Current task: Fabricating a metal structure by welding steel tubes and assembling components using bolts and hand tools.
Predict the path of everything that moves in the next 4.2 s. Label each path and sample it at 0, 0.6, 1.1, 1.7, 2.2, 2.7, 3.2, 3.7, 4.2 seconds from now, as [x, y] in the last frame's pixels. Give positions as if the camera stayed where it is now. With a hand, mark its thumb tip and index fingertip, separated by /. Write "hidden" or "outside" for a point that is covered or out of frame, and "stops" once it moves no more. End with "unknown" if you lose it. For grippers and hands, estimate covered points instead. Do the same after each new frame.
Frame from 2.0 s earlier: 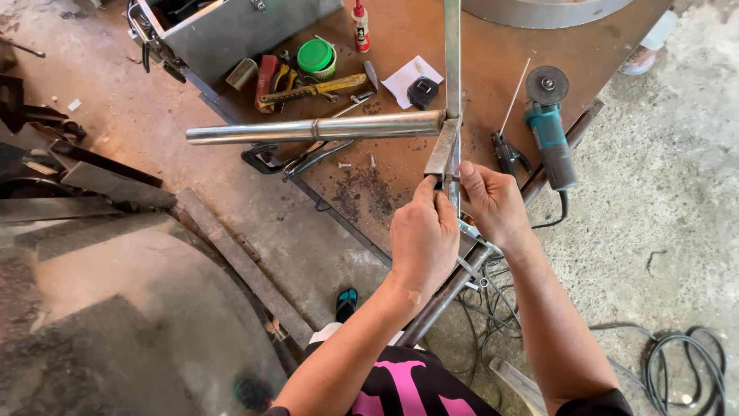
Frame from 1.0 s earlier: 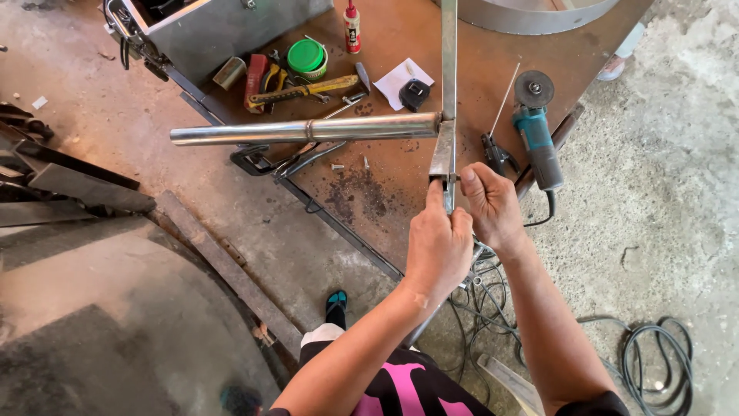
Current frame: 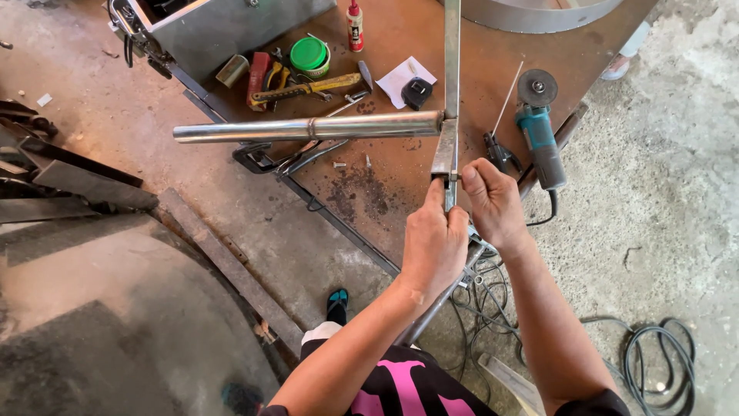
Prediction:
yellow-handled long-nose pliers: [277, 73] [277, 73] [277, 73] [277, 73] [277, 73] [277, 73] [321, 51] outside [206, 205]
dark steel wrench: hidden hidden hidden hidden [314, 47] [314, 47] [314, 47] [314, 47] [323, 62]
steel hex bolt: [456, 177] [466, 147] stops
left hand: [455, 209]/[444, 177] outside outside [286, 149]/[274, 154] [324, 108]/[316, 98] [293, 60]/[286, 53] [323, 71]/[311, 63] [238, 37]/[239, 18] [217, 215]/[230, 211]
right hand: [467, 170]/[465, 186] [485, 242]/[483, 250] [454, 284]/[454, 297] [415, 266]/[417, 263] [361, 236]/[366, 237] [376, 254]/[379, 259] [361, 239]/[369, 243] [319, 111]/[326, 109] [325, 72]/[329, 76]

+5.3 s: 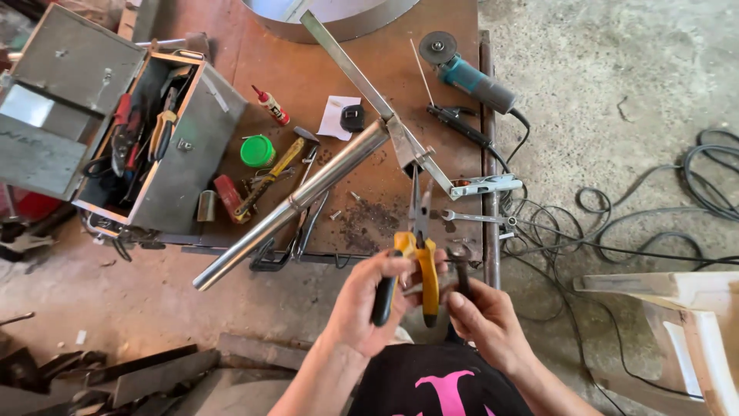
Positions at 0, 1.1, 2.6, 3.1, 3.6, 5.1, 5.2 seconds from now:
yellow-handled long-nose pliers: [415, 246] [418, 226] [412, 228] [405, 229] [404, 233] stops
dark steel wrench: [462, 275] [447, 262] [462, 192] [442, 176] [429, 167] [447, 232] [451, 196]
steel hex bolt: [425, 154] [425, 154] [425, 154] [432, 171] [428, 177] stops
left hand: [400, 264]/[424, 248] [410, 227]/[429, 246] [402, 228]/[420, 244] [395, 230]/[415, 247] [396, 236]/[414, 252] [404, 243]/[415, 266] [406, 243]/[416, 268]
right hand: [455, 294]/[447, 300] [427, 280]/[419, 295] [471, 209]/[465, 193] [442, 184]/[432, 173] [428, 165]/[431, 178] [432, 238]/[453, 229] [442, 198]/[459, 215]

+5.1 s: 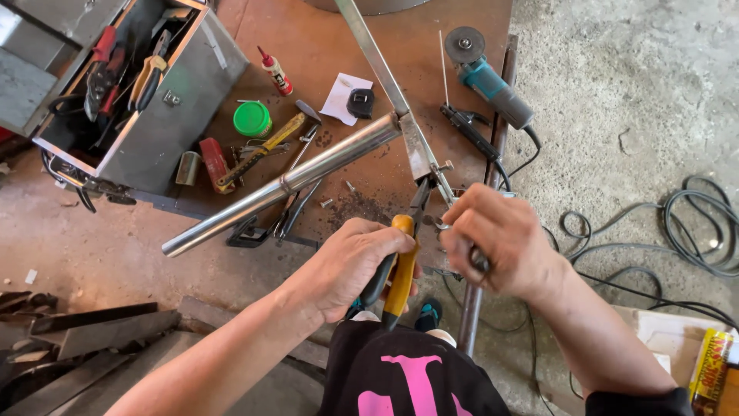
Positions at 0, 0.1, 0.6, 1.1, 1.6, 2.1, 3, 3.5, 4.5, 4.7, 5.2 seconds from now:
yellow-handled long-nose pliers: [405, 229] [403, 231] [396, 233] [395, 229] [390, 227] [386, 233] [381, 236] [376, 243] [346, 292] [291, 268] [133, 144]
dark steel wrench: [460, 240] [471, 202] [481, 183] [474, 177] [453, 144] [439, 127] [448, 219] [441, 184] [459, 377] [306, 276] [169, 188]
left hand: [408, 240]/[414, 266] [409, 241]/[415, 268] [390, 230]/[405, 247] [395, 222]/[405, 248] [394, 231]/[402, 255] [390, 232]/[400, 256] [392, 240]/[403, 266] [395, 251]/[403, 277] [370, 292]/[388, 307] [320, 273]/[338, 276] [174, 162]/[177, 163]
right hand: [439, 241]/[463, 236] [458, 201]/[472, 222] [488, 163]/[488, 190] [481, 159]/[486, 186] [437, 98]/[452, 138] [422, 63]/[431, 109] [445, 221]/[464, 236] [427, 145]/[449, 182] [469, 373]/[454, 351] [324, 365]/[319, 340] [306, 282]/[308, 261]

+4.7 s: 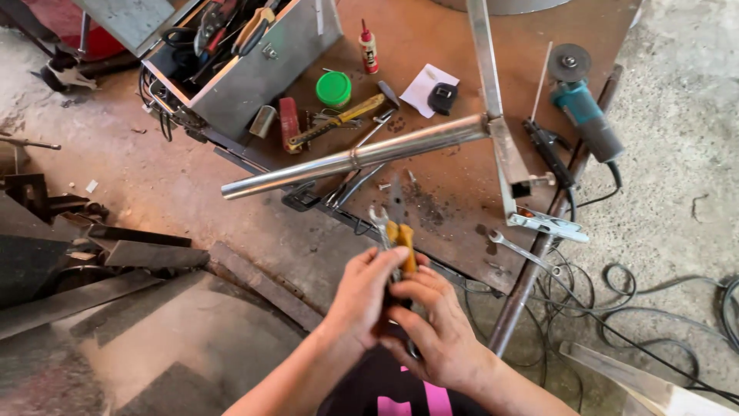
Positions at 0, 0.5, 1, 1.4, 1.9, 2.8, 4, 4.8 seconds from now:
yellow-handled long-nose pliers: [401, 237] [255, 88] [234, 42] [246, 23] stops
dark steel wrench: [388, 248] [251, 124] [223, 33] hidden hidden [363, 198] [344, 114] [412, 111]
black electrode holder with welding rod: [545, 143] [545, 143] [545, 143] [545, 143] [545, 143] [545, 143] [648, 319] [451, 357]
left hand: [399, 249]/[412, 258] [267, 107]/[268, 108] [244, 67]/[237, 53] [238, 84]/[223, 87] [360, 167]/[360, 160] [354, 201]/[353, 191] [335, 123]/[340, 118] [417, 247]/[430, 248]
right hand: [391, 339]/[395, 314] [379, 254]/[385, 235] [393, 263]/[405, 255] [386, 238]/[402, 228] [344, 115]/[348, 108] [583, 316]/[571, 322] [602, 312]/[625, 322] [421, 366]/[451, 369]

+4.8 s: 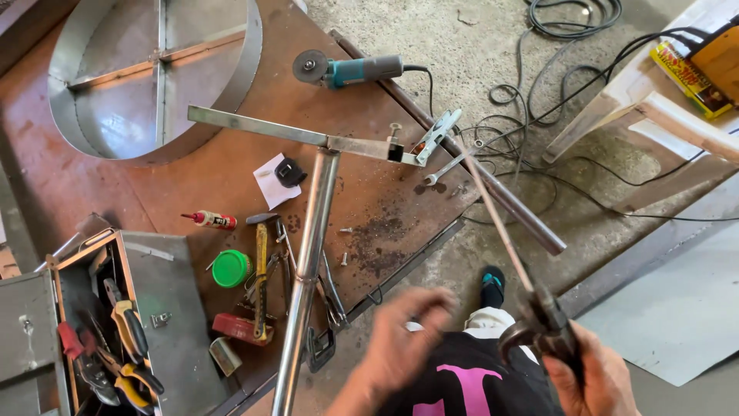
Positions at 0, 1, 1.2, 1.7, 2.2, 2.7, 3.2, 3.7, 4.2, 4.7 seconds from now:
black electrode holder with welding rod: [554, 329] [466, 348] [435, 331] [409, 311] [401, 313] [400, 313] [399, 314] [400, 310] [399, 309] [408, 328]
left hand: [434, 312]/[438, 297] [426, 362]/[438, 349] [401, 343]/[416, 336] [376, 327]/[392, 318] [369, 328]/[386, 318] [368, 328]/[385, 321] [369, 328]/[386, 319] [370, 326]/[386, 318] [369, 323]/[387, 315] [376, 336]/[391, 327]
right hand: [552, 356]/[562, 326] [459, 375]/[473, 347] [433, 364]/[449, 338] [409, 345]/[426, 326] [401, 348]/[419, 329] [402, 348]/[419, 330] [401, 348]/[418, 329] [401, 347]/[417, 329] [400, 344]/[418, 326] [407, 355]/[420, 335]

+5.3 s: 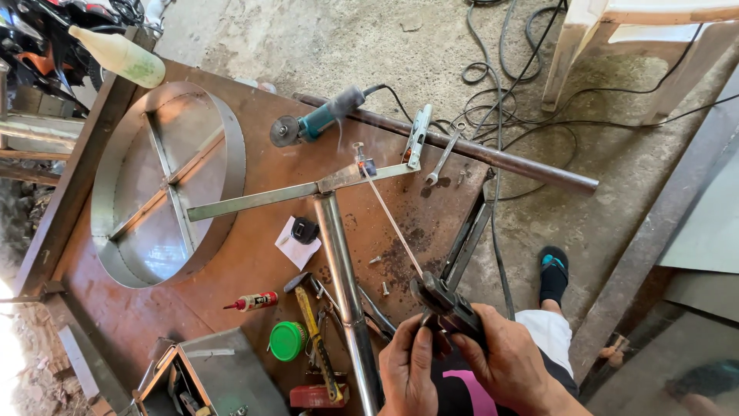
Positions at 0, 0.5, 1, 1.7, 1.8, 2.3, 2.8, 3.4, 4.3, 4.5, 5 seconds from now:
black electrode holder with welding rod: [447, 306] [452, 313] [452, 310] [450, 309] [450, 310] [464, 310] [461, 306] [467, 318] [460, 308] [461, 309] [467, 320]
left hand: [423, 331]/[433, 317] [425, 335]/[434, 318] [427, 335]/[436, 323] [425, 335]/[434, 319] [426, 336]/[435, 320] [436, 340]/[440, 326] [435, 336]/[440, 321] [440, 347]/[441, 330] [439, 339]/[443, 322] [442, 339]/[445, 323] [444, 349]/[441, 333]
right hand: [458, 334]/[464, 310] [460, 340]/[466, 314] [462, 339]/[465, 313] [459, 336]/[461, 314] [458, 337]/[460, 314] [472, 339]/[472, 316] [468, 336]/[468, 321] [476, 342]/[473, 319] [467, 337]/[465, 319] [467, 337]/[465, 320] [476, 345]/[472, 323]

